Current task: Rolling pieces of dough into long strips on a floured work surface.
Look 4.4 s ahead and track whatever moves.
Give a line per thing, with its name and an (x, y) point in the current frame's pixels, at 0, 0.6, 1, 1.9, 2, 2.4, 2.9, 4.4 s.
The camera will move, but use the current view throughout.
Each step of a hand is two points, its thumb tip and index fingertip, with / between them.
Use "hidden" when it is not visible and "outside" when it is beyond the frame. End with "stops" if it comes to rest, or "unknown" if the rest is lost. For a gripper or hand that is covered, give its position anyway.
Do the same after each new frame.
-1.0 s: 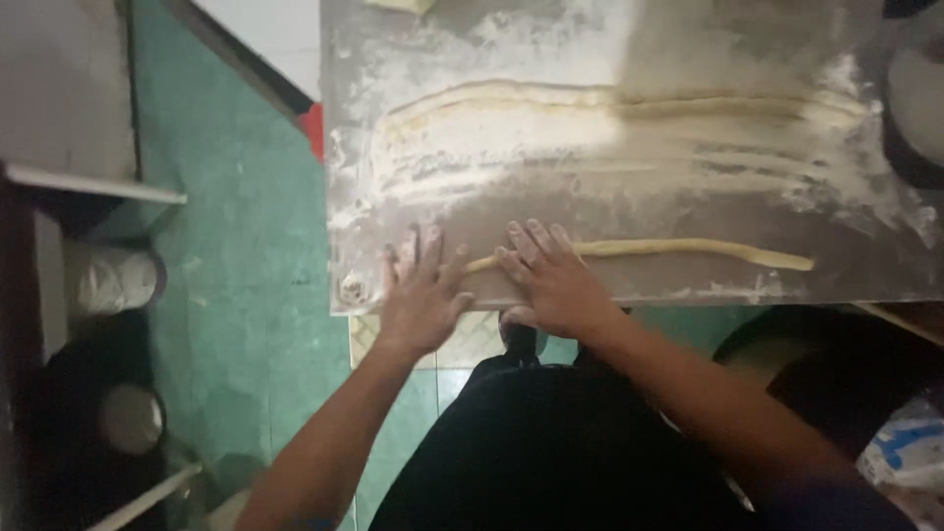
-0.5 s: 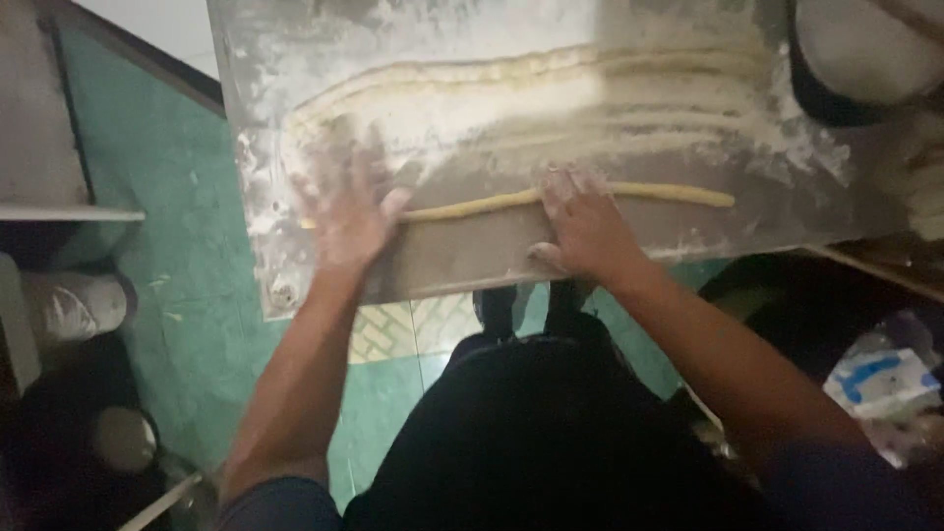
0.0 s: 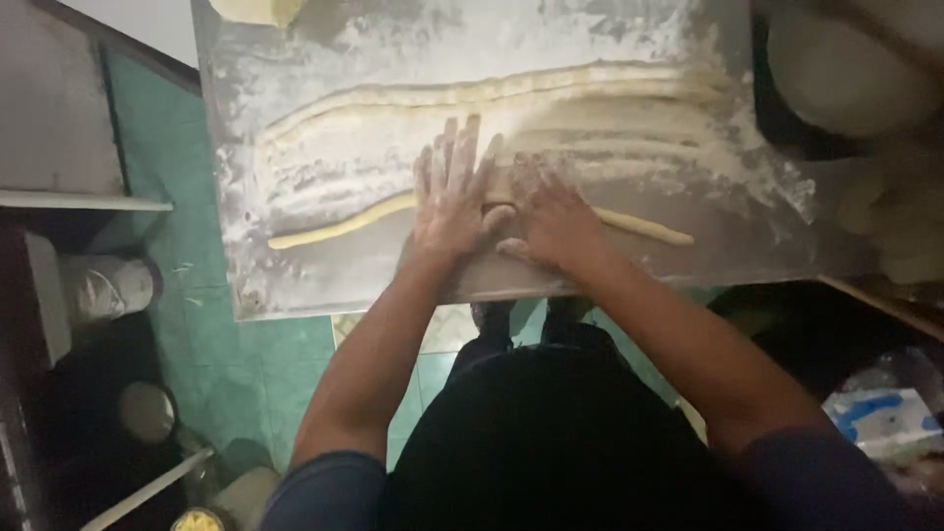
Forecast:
long thin dough strip: (481, 198) (501, 205) (516, 231) (460, 139) (463, 99) stops
yellow dough piece: hidden hidden hidden hidden hidden hidden outside (456, 201)
left hand: (527, 228)/(490, 159) (528, 246)/(508, 183) (487, 238)/(454, 174) (388, 148)/(349, 95) (375, 198)/(347, 152) (344, 144)/(333, 148) outside (473, 208)/(446, 203)
right hand: (501, 250)/(515, 196) (535, 281)/(545, 212) (567, 287)/(581, 205) (552, 151)/(607, 124) (536, 176)/(565, 120) (544, 158)/(554, 144) (551, 166)/(571, 137) (552, 200)/(558, 188)

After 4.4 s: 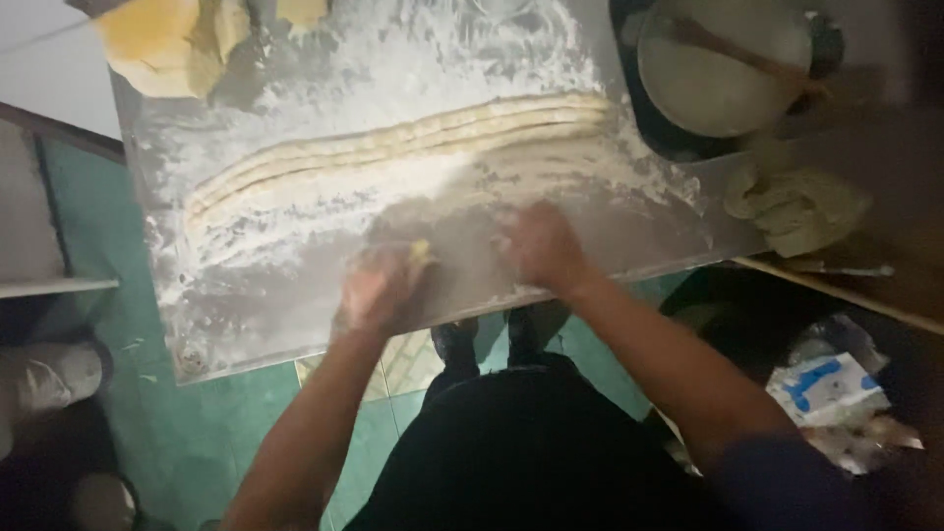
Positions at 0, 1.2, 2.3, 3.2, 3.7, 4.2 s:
yellow dough piece: (409, 258) (440, 276) (411, 252) (408, 258) (417, 269) (409, 272)
left hand: (425, 264)/(400, 261) (454, 305)/(446, 266) (390, 234)/(354, 189) (370, 258)/(330, 201) (455, 283)/(429, 232) (425, 285)/(400, 245)
right hand: (498, 246)/(503, 233) (429, 330)/(419, 272) (436, 254)/(447, 206) (453, 278)/(444, 221) (429, 306)/(435, 285) (447, 300)/(452, 239)

